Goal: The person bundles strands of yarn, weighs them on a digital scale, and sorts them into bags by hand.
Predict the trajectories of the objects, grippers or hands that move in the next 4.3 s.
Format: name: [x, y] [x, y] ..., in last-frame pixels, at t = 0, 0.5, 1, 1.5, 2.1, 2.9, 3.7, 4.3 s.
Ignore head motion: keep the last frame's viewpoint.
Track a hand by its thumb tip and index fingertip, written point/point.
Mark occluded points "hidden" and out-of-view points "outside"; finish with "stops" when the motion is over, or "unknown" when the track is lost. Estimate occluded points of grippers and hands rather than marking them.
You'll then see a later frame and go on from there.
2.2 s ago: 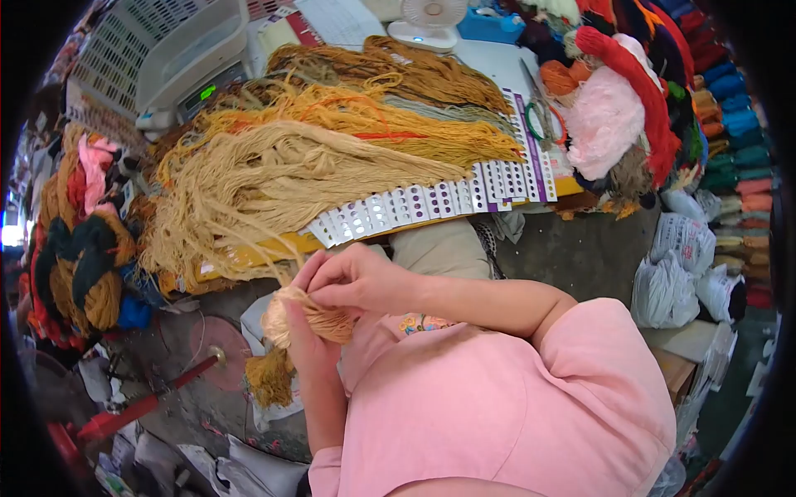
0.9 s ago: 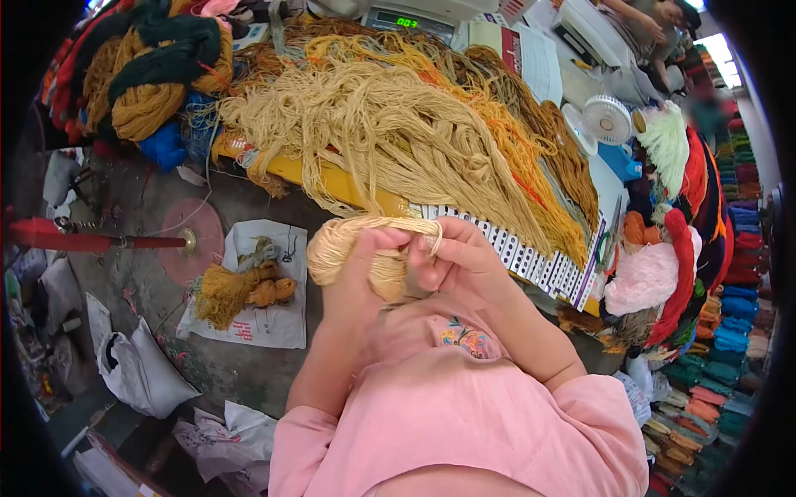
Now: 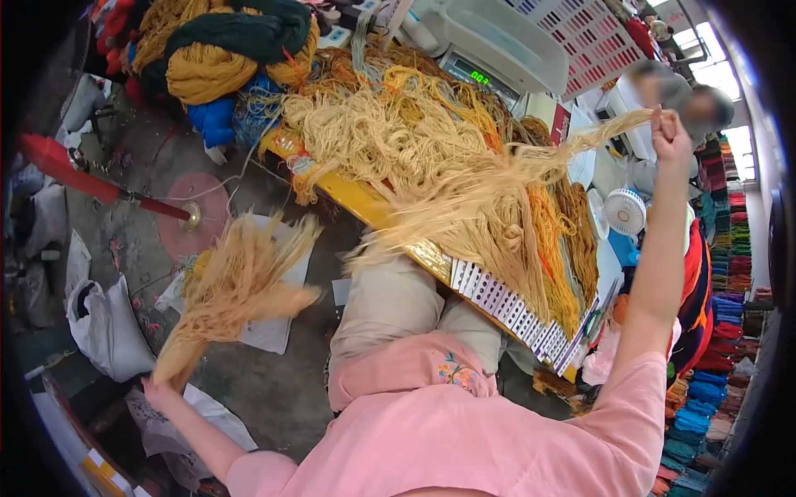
large beige yarn hank: [224, 298] [219, 369] [304, 268] [390, 225] [398, 240] [395, 233] [409, 249] [415, 251]
thin beige yarn bundle: [522, 171] [526, 55] [525, 40] [534, 50] [534, 50] [541, 95] [520, 141] [517, 154]
left hand: [141, 376]/[144, 370] [193, 348]/[197, 338] [264, 296]/[277, 298] [422, 220]/[430, 220] [423, 232]/[436, 232] [437, 222]/[448, 220] [462, 245]/[462, 235] [460, 248]/[461, 248]

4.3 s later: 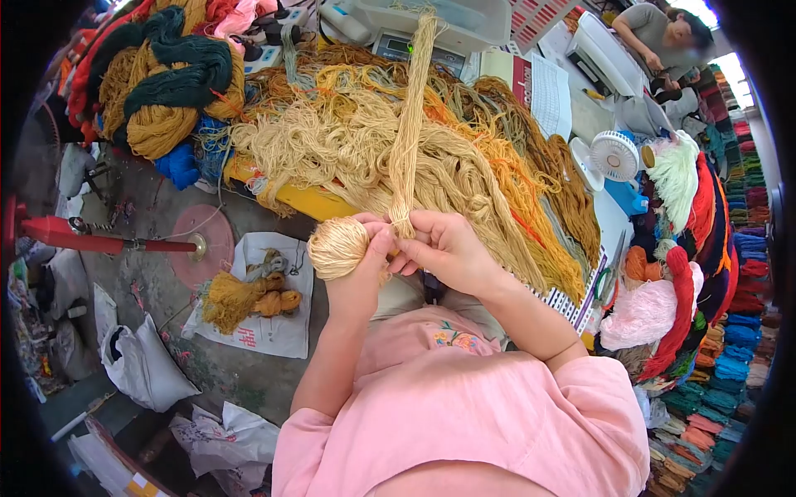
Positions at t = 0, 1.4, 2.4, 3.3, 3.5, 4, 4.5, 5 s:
large beige yarn hank: [340, 248] [327, 253] [387, 275] [379, 273] [342, 273] [266, 303] [237, 406] [271, 391]
thin beige yarn bundle: [412, 124] [405, 150] [401, 139] [401, 139] [401, 139] hidden hidden hidden
thin beige yarn bundle: hidden hidden hidden [427, 233] [414, 253] [449, 127] [405, 20] outside
left hand: [386, 236]/[390, 235] [317, 225]/[331, 223] [352, 245]/[429, 231] [380, 252]/[418, 232] [298, 242]/[317, 256] [167, 369]/[173, 379] [220, 435]/[223, 428] [218, 414]/[219, 409]
right hand: [400, 243]/[389, 239] [422, 265]/[420, 264] [435, 265]/[427, 261] [429, 255]/[415, 252] [461, 247]/[456, 249] [608, 24]/[600, 23] unknown

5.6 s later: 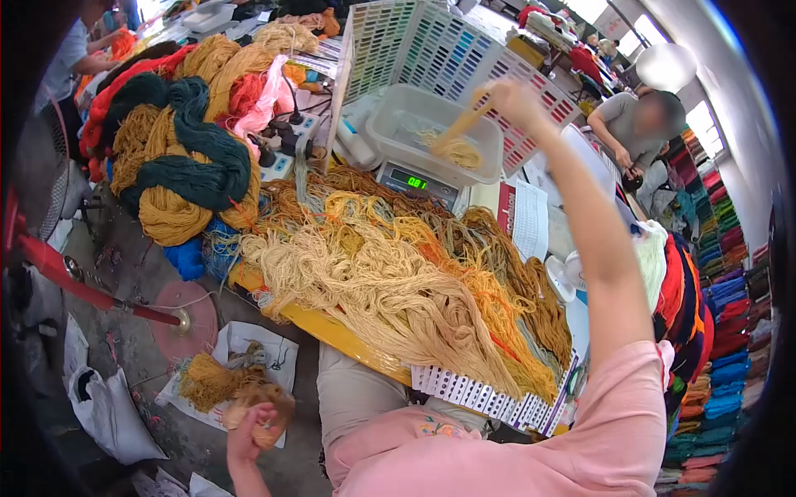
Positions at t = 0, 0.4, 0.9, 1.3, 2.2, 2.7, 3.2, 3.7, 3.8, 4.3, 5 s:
large beige yarn hank: [261, 414] [299, 377] [350, 366] [341, 366] [358, 347] [365, 366] [391, 394] [414, 401] [424, 399] [426, 402] [452, 404]
thin beige yarn bundle: [454, 137] [450, 158] [450, 158] [450, 158] [427, 256] [422, 260] [422, 263] stops
left hand: [251, 411]/[263, 412] [325, 376]/[331, 375] [370, 353]/[392, 340] [368, 352]/[380, 344] [397, 335]/[403, 329] [391, 347]/[398, 341] [363, 357]/[381, 377] [381, 372]/[444, 361] [395, 379]/[463, 355] [424, 385]/[448, 357] [428, 376]/[445, 359]
right hand: [491, 95]/[485, 92] [451, 247]/[453, 235] [394, 364]/[388, 362] [403, 339]/[395, 337] [416, 349]/[395, 330] [426, 354]/[413, 352] [480, 333]/[471, 339] [464, 384]/[459, 378] [461, 390]/[454, 388] [453, 392]/[447, 393] [476, 395]/[473, 398]

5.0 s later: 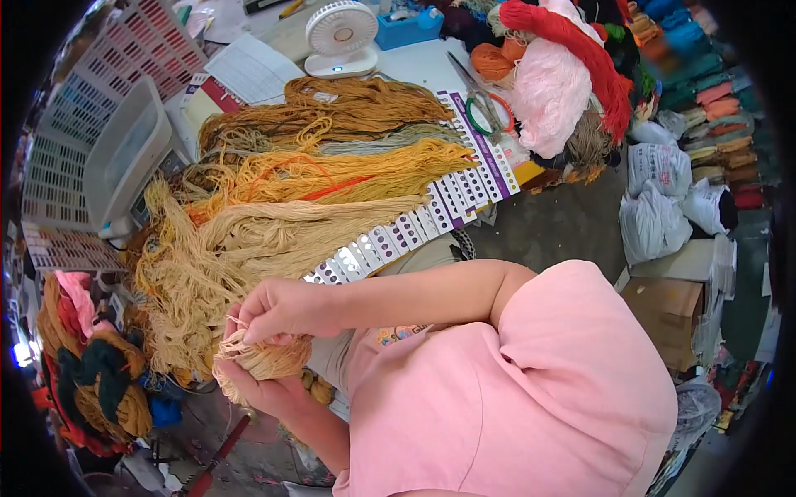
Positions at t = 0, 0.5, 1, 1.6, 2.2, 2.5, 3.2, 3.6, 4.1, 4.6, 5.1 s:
large beige yarn hank: [261, 358] [259, 348] [233, 357] [255, 398] [320, 481] [328, 457] [231, 403] [214, 372] [217, 377] [211, 384] [208, 387]
thin beige yarn bundle: hidden hidden hidden [243, 212] [92, 203] [119, 124] [119, 169] stops
left hand: [220, 359]/[229, 320] [232, 342]/[242, 308] [244, 335]/[233, 309] [231, 468]/[235, 472] [317, 496]/[313, 491] [314, 475]/[309, 469] [244, 395]/[245, 387] [210, 349]/[217, 327] [207, 363]/[219, 328] [204, 361]/[209, 341] [197, 369]/[203, 362]
right hand: [250, 343]/[253, 346] [262, 322]/[263, 329] [255, 334]/[261, 342] [228, 79]/[223, 86] unknown

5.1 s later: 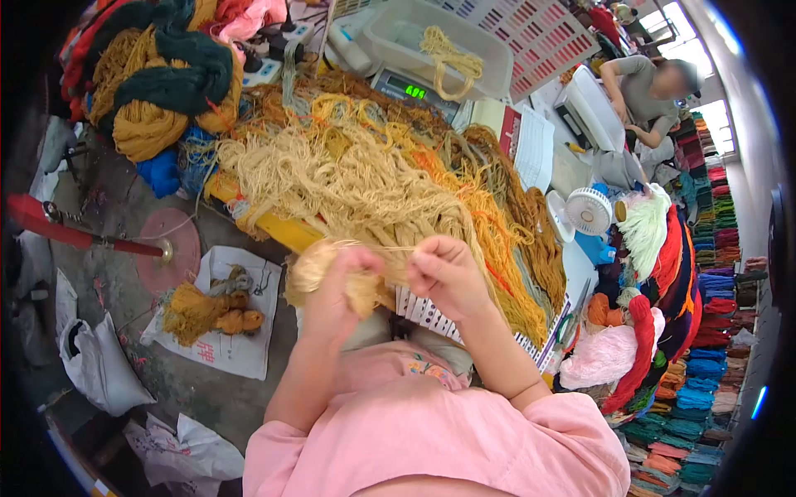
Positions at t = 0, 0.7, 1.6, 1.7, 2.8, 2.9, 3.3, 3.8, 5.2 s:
large beige yarn hank: [330, 273] [245, 339] [351, 340] [366, 339] [438, 351] [440, 352] [424, 344] [412, 342] [230, 306]
thin beige yarn bundle: [450, 61] [432, 89] [357, 222] [358, 228] [369, 219] [369, 219] [369, 219] [369, 219] hidden
left hand: [346, 251]/[359, 257] [215, 331]/[232, 347] [341, 309]/[362, 334] [356, 304]/[377, 325] [416, 319]/[456, 314] [419, 325]/[466, 317] [448, 343]/[456, 317] [410, 334]/[441, 312] [154, 317]/[154, 325]
right hand: [419, 254]/[413, 258] [372, 182]/[368, 181] [404, 333]/[383, 276] [404, 337]/[393, 280] [466, 343]/[460, 337] [457, 353]/[448, 346] [459, 346]/[453, 342] [446, 335]/[438, 332] [559, 181]/[558, 186]

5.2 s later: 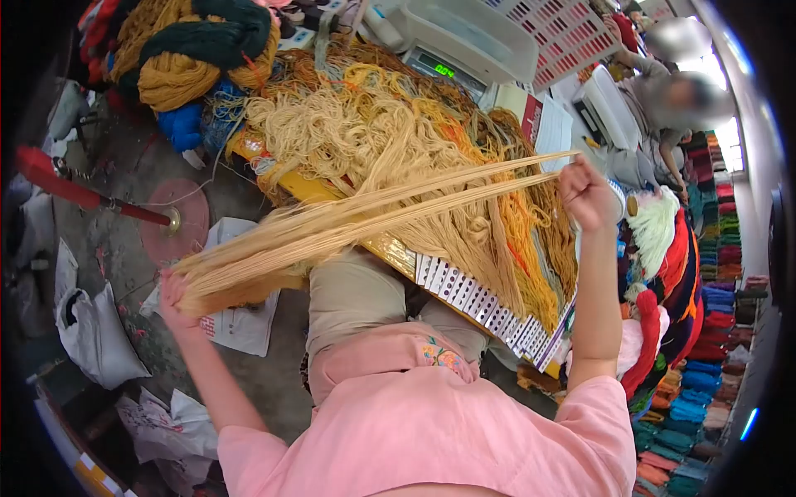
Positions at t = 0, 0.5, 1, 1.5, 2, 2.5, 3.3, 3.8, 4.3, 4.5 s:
large beige yarn hank: [243, 267] [197, 313] [233, 357] [270, 281] [294, 285] [357, 244] [327, 275] [423, 296] [440, 315] [448, 316]
thin beige yarn bundle: [460, 186] [481, 139] [524, 19] [486, 39] [486, 39] [486, 39] [463, 103] [501, 196] [508, 223] [515, 221]
left hand: [160, 274]/[160, 282] [134, 381]/[135, 375] [191, 339]/[197, 336] [234, 310]/[245, 313] [301, 279]/[319, 287] [363, 219]/[386, 214] [350, 267]/[363, 267] [455, 304]/[463, 293] [460, 310]/[465, 309] [471, 310]/[473, 306]
right hand: [583, 159]/[582, 164] [620, 43]/[614, 44] outside [488, 92]/[487, 85] [418, 121]/[413, 99] [417, 211]/[415, 207] [430, 208]/[435, 203] [485, 326]/[472, 292] [485, 347]/[476, 312] [492, 341]/[480, 315]

